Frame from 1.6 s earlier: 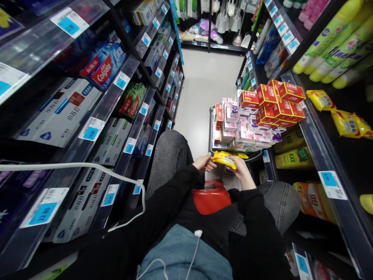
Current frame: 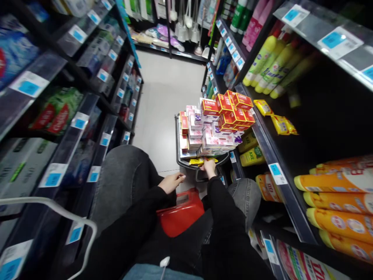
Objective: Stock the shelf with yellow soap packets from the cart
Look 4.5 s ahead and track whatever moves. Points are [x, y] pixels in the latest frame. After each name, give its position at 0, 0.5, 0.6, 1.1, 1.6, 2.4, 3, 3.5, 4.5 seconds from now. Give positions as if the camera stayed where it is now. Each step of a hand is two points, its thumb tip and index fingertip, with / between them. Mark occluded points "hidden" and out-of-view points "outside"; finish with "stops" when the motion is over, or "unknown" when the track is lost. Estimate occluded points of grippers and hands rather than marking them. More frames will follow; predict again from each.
yellow soap packet: [282, 125] [282, 125] [282, 125] [282, 125] [282, 125] [282, 125] [282, 125] [283, 122] [188, 174]
left hand: [186, 175]/[186, 178] [187, 180]/[186, 180] [187, 181]/[186, 180] [186, 183]/[185, 180] [186, 184]/[184, 180] [184, 185]/[183, 181] [183, 185]/[181, 182] [183, 188]/[182, 183] [186, 169]/[184, 169]
right hand: [205, 159]/[209, 159] [207, 162]/[208, 159] [206, 162]/[208, 159] [199, 160]/[200, 159] [193, 162]/[199, 161] [200, 161]/[206, 160] [216, 152]/[221, 153] [274, 127]/[290, 126] [193, 165]/[183, 175]

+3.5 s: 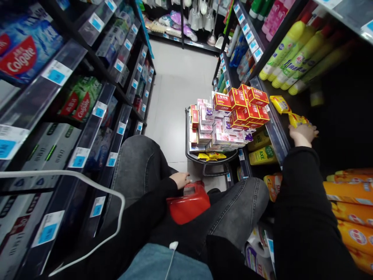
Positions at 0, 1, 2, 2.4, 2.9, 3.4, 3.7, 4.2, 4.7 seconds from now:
yellow soap packet: [298, 121] [196, 168] [195, 164] [194, 163] [194, 163] [195, 162] [195, 162] [192, 164] [195, 161]
left hand: [190, 180]/[189, 176] [195, 163]/[192, 162] [194, 160]/[192, 160] [194, 160]/[191, 160] [193, 159]/[190, 155] [193, 159]/[189, 154] [194, 160]/[189, 154] [185, 156]/[189, 156] [190, 161]/[190, 152]
right hand: [288, 126]/[306, 126] [201, 160]/[192, 168] unknown

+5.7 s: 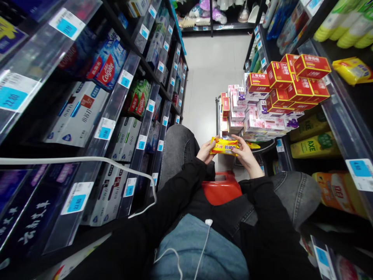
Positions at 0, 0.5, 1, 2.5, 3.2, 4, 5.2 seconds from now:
left hand: [217, 140]/[220, 136] [214, 139]/[218, 135] [214, 139]/[218, 135] [214, 140]/[217, 134] [214, 139]/[217, 135] [214, 139]/[218, 136] [226, 152]/[222, 142]

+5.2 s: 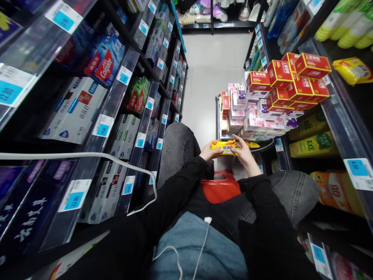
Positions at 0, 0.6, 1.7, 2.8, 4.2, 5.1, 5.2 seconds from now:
left hand: [225, 150]/[221, 141] [225, 152]/[224, 145] [224, 146]/[224, 147] [214, 137]/[220, 144] [216, 139]/[224, 146] [223, 146]/[221, 146] [224, 147]/[220, 146]
right hand: [230, 149]/[231, 136] [227, 151]/[228, 145] [229, 147]/[228, 146] [229, 146]/[228, 145] [237, 141]/[232, 143] [228, 149]/[228, 143] [227, 149]/[228, 147]

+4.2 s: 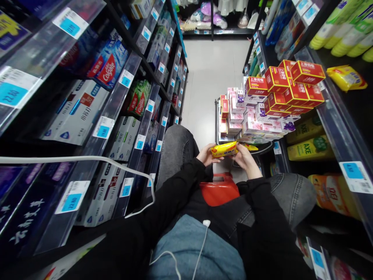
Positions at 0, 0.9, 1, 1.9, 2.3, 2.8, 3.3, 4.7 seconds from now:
left hand: [216, 142]/[223, 149] [222, 149]/[220, 149] [223, 150]/[219, 148] [223, 154]/[219, 150] [223, 154]/[220, 150] [223, 155]/[221, 151] [224, 155]/[221, 151] [223, 148]/[221, 151]
right hand: [235, 144]/[231, 145] [227, 151]/[227, 146] [226, 152]/[227, 149] [225, 153]/[227, 153] stops

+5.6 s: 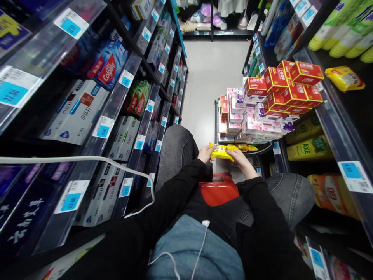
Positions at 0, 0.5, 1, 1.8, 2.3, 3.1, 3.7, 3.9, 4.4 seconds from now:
left hand: [219, 144]/[217, 151] [215, 139]/[219, 149] [213, 142]/[217, 145] [221, 149]/[220, 143] [222, 155]/[223, 149] stops
right hand: [224, 150]/[225, 154] [224, 151]/[226, 151] [227, 157]/[225, 148] [227, 150]/[227, 147] [226, 152]/[225, 149] [224, 155]/[225, 151] stops

